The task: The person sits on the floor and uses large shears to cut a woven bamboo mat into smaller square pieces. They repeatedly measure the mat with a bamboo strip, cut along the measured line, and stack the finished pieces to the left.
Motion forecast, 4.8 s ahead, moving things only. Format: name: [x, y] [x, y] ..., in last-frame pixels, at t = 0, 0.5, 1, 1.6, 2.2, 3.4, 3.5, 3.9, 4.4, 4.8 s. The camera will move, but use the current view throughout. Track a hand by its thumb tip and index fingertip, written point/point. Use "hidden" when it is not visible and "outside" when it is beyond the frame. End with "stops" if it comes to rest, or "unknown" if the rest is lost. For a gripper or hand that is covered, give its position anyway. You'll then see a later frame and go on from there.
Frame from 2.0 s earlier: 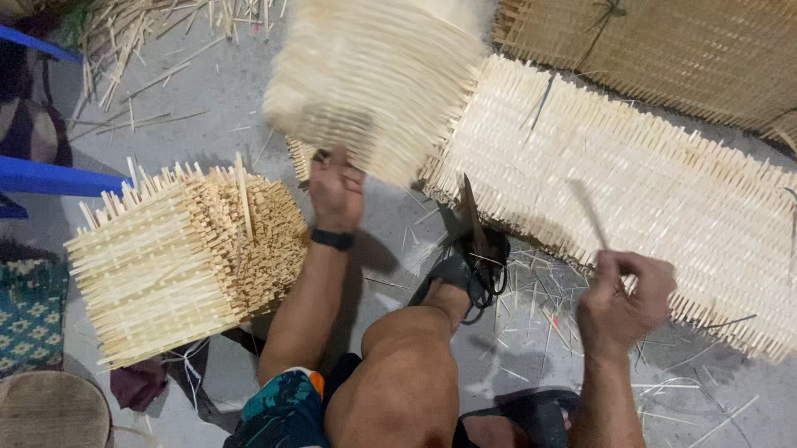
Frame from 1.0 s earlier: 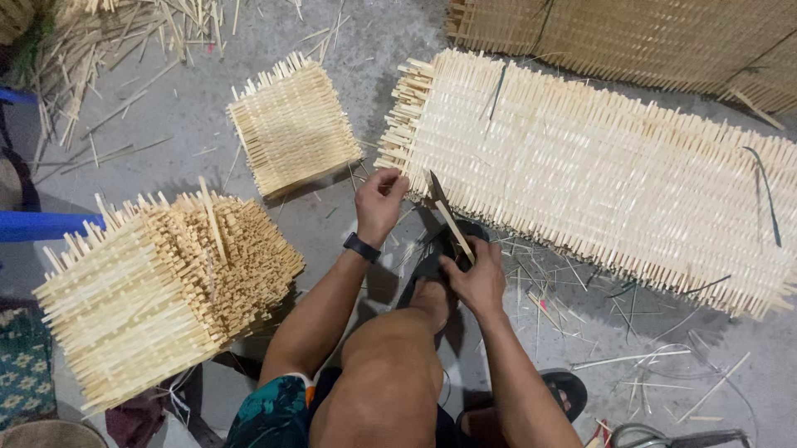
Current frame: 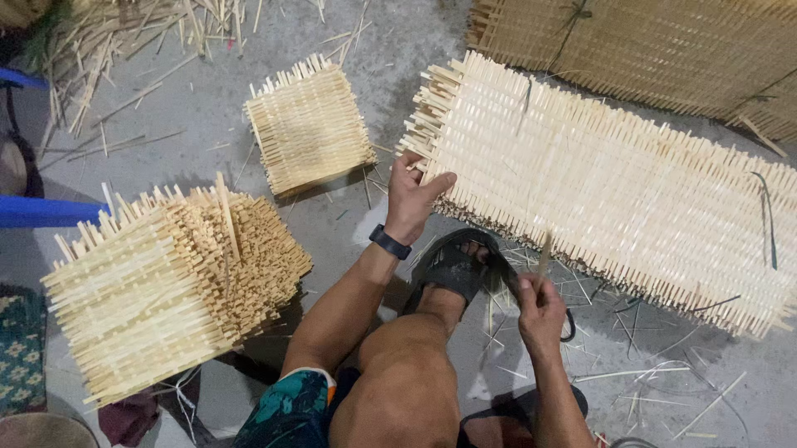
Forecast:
large black shears: [516, 285] [516, 285] [516, 285] [516, 285] [523, 297] [523, 266] [519, 264] [518, 263] [511, 254] [532, 227]
bamboo measuring strip: [543, 264] [473, 169] [467, 164] [465, 172] [473, 181] [483, 190] [481, 189] [472, 185] [467, 193] [470, 197]
woven bamboo mat section: [604, 189] [603, 184] [599, 185] [602, 190] [618, 197] [654, 225] [653, 222] [630, 209] [632, 212] [640, 217]
left hand: [452, 176]/[432, 155] [448, 172]/[448, 164] [448, 172]/[447, 173] [464, 174]/[453, 168] [456, 172]/[450, 171] [461, 176]/[463, 174] [458, 175]/[460, 174] [490, 202]/[489, 202] [489, 208]/[486, 207] [493, 212]/[492, 213]
right hand: [524, 284]/[521, 282] [506, 190]/[509, 181] [494, 183]/[496, 176] [497, 192]/[498, 183] [531, 334]/[555, 318] [506, 282]/[496, 287] [499, 281]/[490, 290] [493, 284]/[486, 295] [492, 271]/[483, 285] [509, 253]/[500, 264]

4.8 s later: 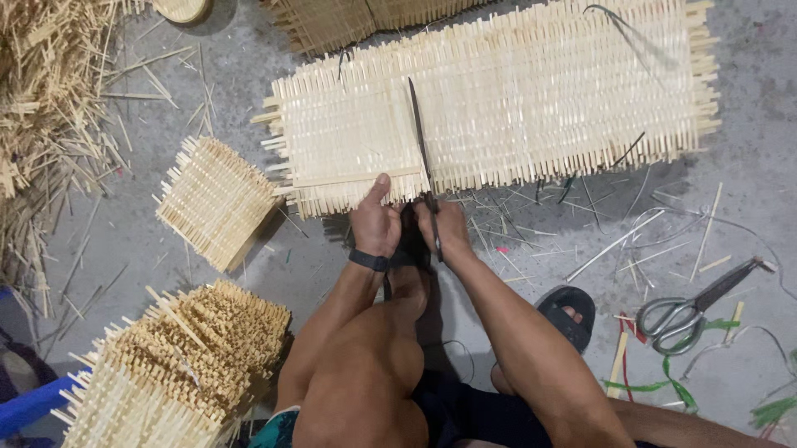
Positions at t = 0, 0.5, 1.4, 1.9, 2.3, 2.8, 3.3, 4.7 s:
large black shears: [425, 172] [427, 169] [423, 140] [423, 138] [423, 135] [380, 221] [378, 256] [378, 256]
bamboo measuring strip: [357, 179] [358, 184] [357, 186] [357, 183] [358, 186] [247, 207] [341, 181] [473, 142]
square woven bamboo piece: hidden hidden hidden hidden [353, 139] [190, 140] [400, 119] [191, 197]
woven bamboo mat section: [492, 109] [496, 111] [497, 109] [516, 104] [550, 101] stops
left hand: [384, 180]/[388, 179] [383, 183]/[388, 180] [376, 186]/[382, 179] [379, 185]/[384, 178] [379, 186]/[384, 181] [288, 220]/[298, 219] [369, 221]/[369, 207] [247, 154]/[230, 141]
right hand: [419, 206]/[422, 219] [422, 206]/[425, 214] [410, 182]/[416, 193] [421, 179]/[420, 189] [421, 166]/[425, 177] [386, 260]/[412, 232] [379, 215]/[379, 195] [524, 163]/[522, 156]

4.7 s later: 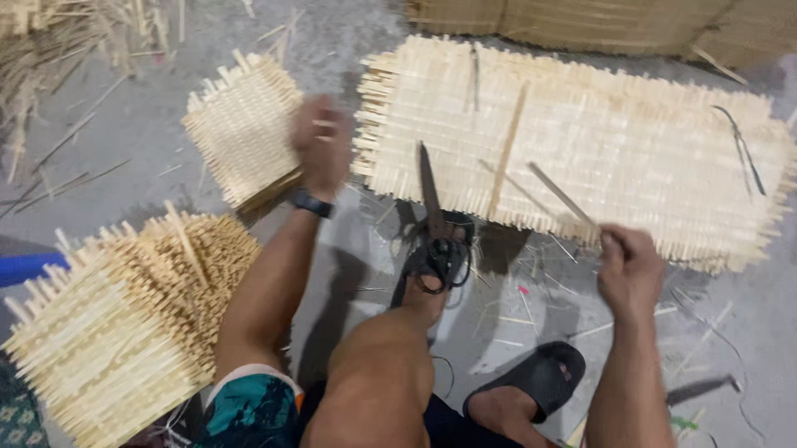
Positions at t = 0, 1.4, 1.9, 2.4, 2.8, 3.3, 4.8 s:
large black shears: [437, 228] [459, 239] [503, 332] [479, 294] [483, 299] [487, 272] [485, 220]
bamboo measuring strip: [564, 195] [591, 167] [419, 157] [424, 153] [425, 152] [423, 155] [416, 172]
woven bamboo mat section: [645, 178] [694, 158] [482, 146] [485, 143] [483, 140] [480, 142] [503, 159]
left hand: [343, 117]/[334, 98] [511, 154]/[518, 123] [374, 149]/[376, 125] [377, 148]/[378, 117] [375, 145]/[380, 117] [375, 149]/[379, 119] [445, 207]/[466, 188]
right hand: [609, 237]/[608, 229] [430, 263]/[449, 232] [491, 344]/[489, 338] [466, 310]/[449, 318] [473, 316]/[453, 322] [476, 289]/[460, 300] [468, 234]/[463, 262]

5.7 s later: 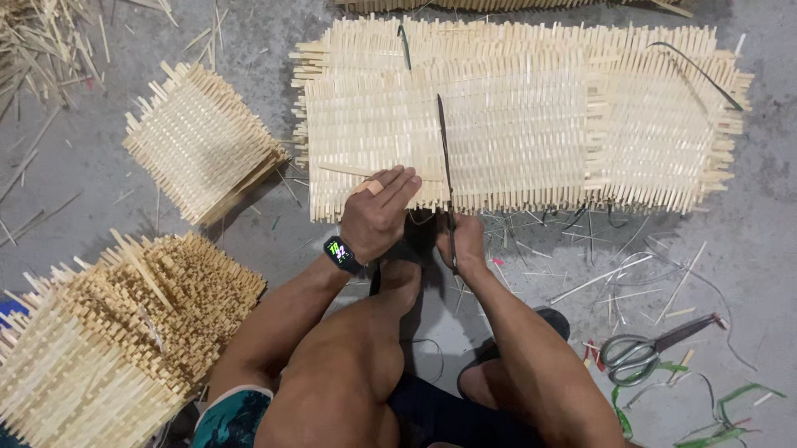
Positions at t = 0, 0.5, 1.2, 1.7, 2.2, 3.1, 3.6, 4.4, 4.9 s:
large black shears: [447, 187] [461, 177] [460, 177] [452, 163] [456, 155] [435, 213] [435, 233] stops
bamboo measuring strip: [362, 173] [366, 176] [369, 179] [369, 184] [369, 183] [361, 209] [408, 188] [458, 165] [437, 222]
woven bamboo mat section: [457, 139] [465, 141] [469, 143] [474, 144] [494, 147] [528, 163] [472, 133] [532, 160] [544, 167]
square woven bamboo piece: hidden hidden hidden hidden [381, 157] [384, 156] [364, 135] [451, 124] [459, 124]
left hand: [397, 199]/[415, 177] [400, 200]/[418, 179] [398, 205]/[418, 182] [396, 211]/[417, 187] [393, 210]/[416, 187] [391, 210]/[403, 196] [403, 234]/[398, 216] [473, 183]/[451, 172] [475, 158]/[468, 183]
right hand: [444, 228]/[444, 231] [458, 199]/[452, 231] [457, 200]/[446, 228] [434, 198]/[445, 200] [442, 183]/[447, 206] [411, 253]/[417, 244] [528, 190]/[550, 172] [571, 188]/[574, 191] [597, 187]/[582, 175]

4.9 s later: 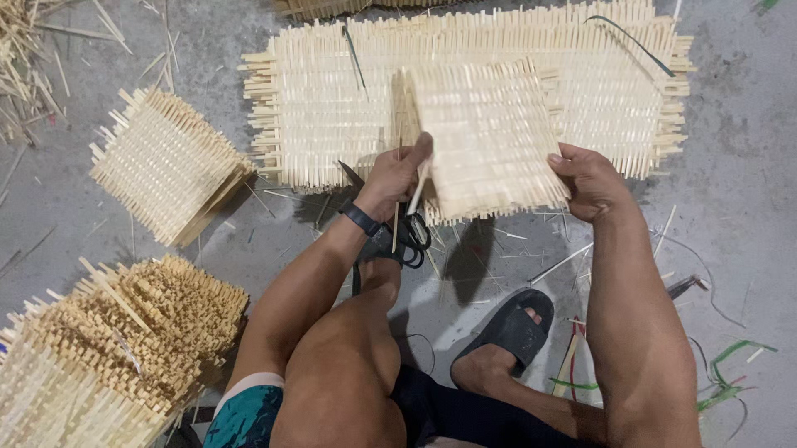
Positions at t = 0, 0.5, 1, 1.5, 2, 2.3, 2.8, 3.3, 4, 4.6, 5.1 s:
large black shears: [408, 224] [408, 224] [408, 224] [408, 224] [408, 224] [408, 224] [408, 224] [408, 224] [408, 224] [410, 220] [456, 227]
bamboo measuring strip: [397, 209] [398, 203] [393, 196] [395, 181] [399, 196] [324, 201] [193, 208] [254, 193] [343, 207] [399, 233] [520, 184]
woven bamboo mat section: [488, 139] [482, 137] [512, 90] [489, 126] [491, 125] [477, 120] [92, 127] [161, 149] [147, 153] stops
square woven bamboo piece: [405, 109] [405, 117] [423, 136] [410, 111] hidden hidden hidden hidden hidden hidden hidden
left hand: [424, 140]/[424, 168] [437, 153]/[429, 161] [416, 154]/[424, 152] [423, 148]/[419, 149] [435, 156]/[427, 158] [427, 152]/[416, 157] [147, 176]/[170, 187] [202, 168]/[215, 173] [354, 194]/[352, 176] [294, 162]/[257, 161] [290, 156]/[286, 158]
right hand: [550, 157]/[536, 148] [538, 162]/[545, 147] [550, 149]/[566, 135] [536, 158]/[542, 159] [532, 159]/[540, 163] [536, 162]/[557, 153] [559, 187]/[556, 188] [490, 211]/[488, 213] [371, 237]/[361, 222] [417, 244]/[430, 231] [496, 190]/[477, 205]

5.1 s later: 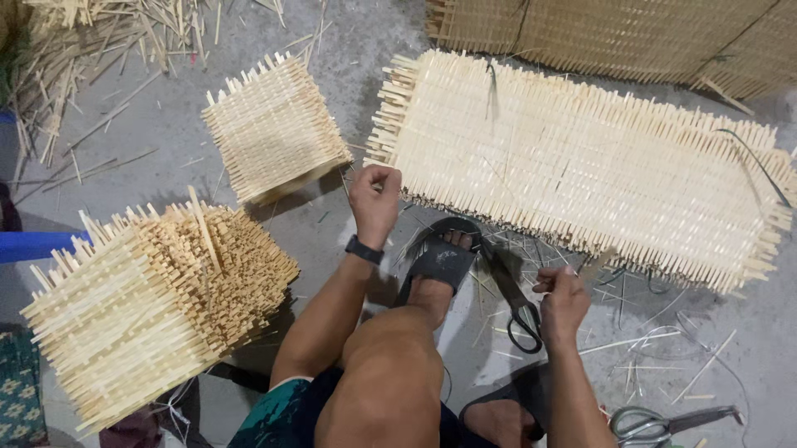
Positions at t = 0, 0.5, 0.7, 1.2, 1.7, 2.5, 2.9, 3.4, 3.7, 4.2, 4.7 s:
bamboo measuring strip: [592, 269] [591, 284] [719, 309] [668, 259] [684, 244] [725, 292] [631, 243] [617, 230] [617, 226] [614, 229] [632, 227]
long woven bamboo mat: [583, 168] [641, 155] [627, 122] [595, 168] [593, 157] [635, 161] [600, 149] [590, 143] [583, 144] [579, 146] [592, 151]
left hand: [398, 171]/[392, 172] [485, 206]/[489, 181] [418, 188]/[417, 179] [405, 174]/[390, 171] [409, 168]/[395, 164] [440, 199]/[442, 193] [416, 176]/[395, 170] [408, 164]/[369, 151] [407, 166]/[376, 150] [410, 175]/[389, 169] [420, 172]/[414, 160]
right hand: [567, 266]/[541, 273] [620, 268]/[564, 261] [720, 281]/[679, 269] [637, 226]/[631, 223] [634, 216]/[628, 223] [698, 264]/[697, 274] [600, 215]/[603, 219] [588, 205]/[589, 209] [577, 201]/[579, 207] [577, 205]/[581, 214] [583, 214]/[577, 222]

